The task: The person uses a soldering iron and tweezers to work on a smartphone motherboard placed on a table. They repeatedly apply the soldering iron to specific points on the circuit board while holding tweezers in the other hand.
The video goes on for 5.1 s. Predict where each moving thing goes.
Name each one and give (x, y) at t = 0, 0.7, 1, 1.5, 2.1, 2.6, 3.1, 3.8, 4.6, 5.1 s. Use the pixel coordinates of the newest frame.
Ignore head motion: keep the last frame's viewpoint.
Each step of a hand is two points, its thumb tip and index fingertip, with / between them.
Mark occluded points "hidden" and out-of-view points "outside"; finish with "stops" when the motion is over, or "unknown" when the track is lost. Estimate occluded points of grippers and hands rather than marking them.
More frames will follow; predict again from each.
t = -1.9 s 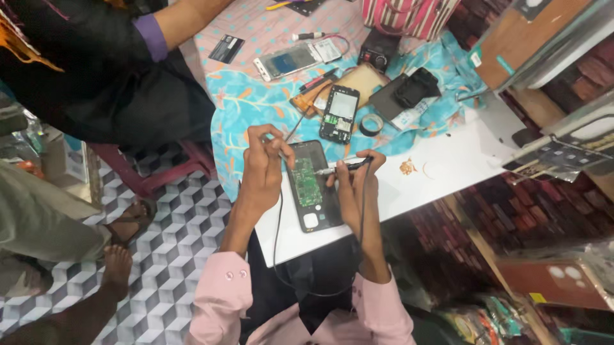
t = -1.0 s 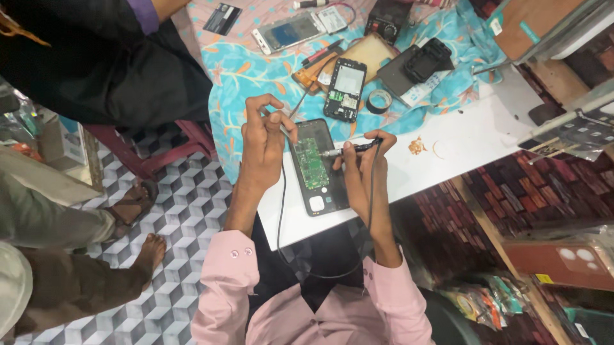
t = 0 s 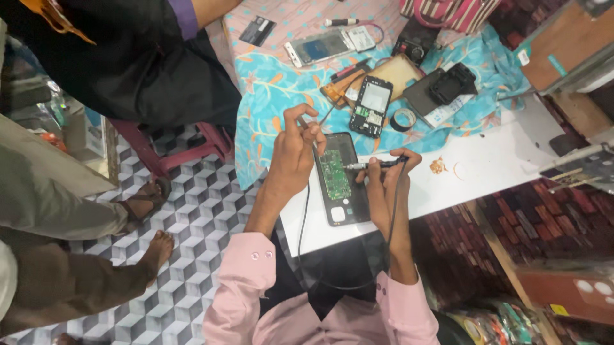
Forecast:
right hand: (375, 160)/(392, 157) (373, 158)/(390, 154) (370, 158)/(391, 152) (365, 160)/(373, 161) (364, 156)/(388, 153) stops

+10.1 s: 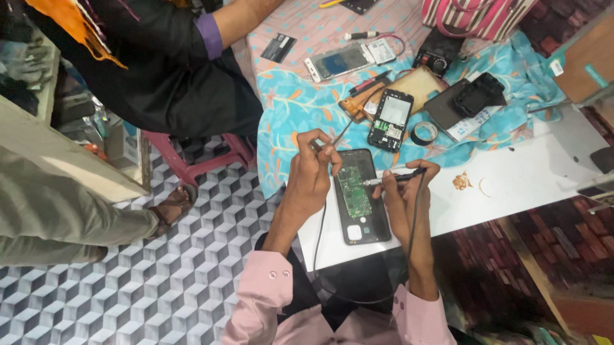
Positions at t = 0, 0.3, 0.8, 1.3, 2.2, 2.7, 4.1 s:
metal tweezers: (325, 158) (328, 157) (325, 153) (327, 156) (315, 151) (327, 158) (325, 157)
left hand: (328, 144)/(325, 138) (329, 145)/(326, 137) (328, 145)/(324, 136) (330, 146)/(326, 137) (307, 135)/(313, 128) (328, 144)/(329, 136) (327, 145)/(329, 139)

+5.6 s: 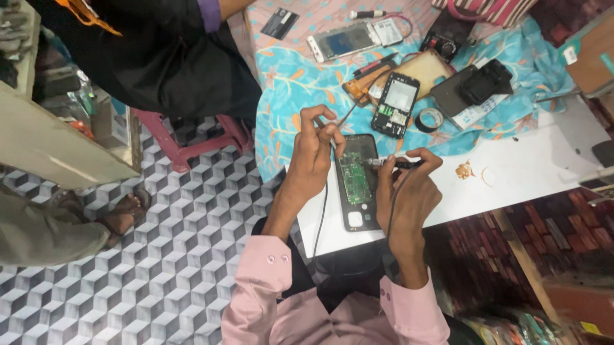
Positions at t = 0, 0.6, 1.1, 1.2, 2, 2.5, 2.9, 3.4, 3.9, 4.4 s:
black soldering iron: (394, 163) (397, 160) (391, 163) (391, 162) (384, 143) (389, 144) (418, 164) (400, 163) (401, 167) (400, 161)
right hand: (390, 155)/(415, 153) (389, 153)/(418, 145) (383, 153)/(408, 152) (386, 151)/(410, 148) (372, 136)/(370, 105) (374, 139)/(392, 103) (414, 149)/(433, 139) (397, 152)/(408, 155) (401, 155)/(412, 156) (402, 150)/(410, 154)

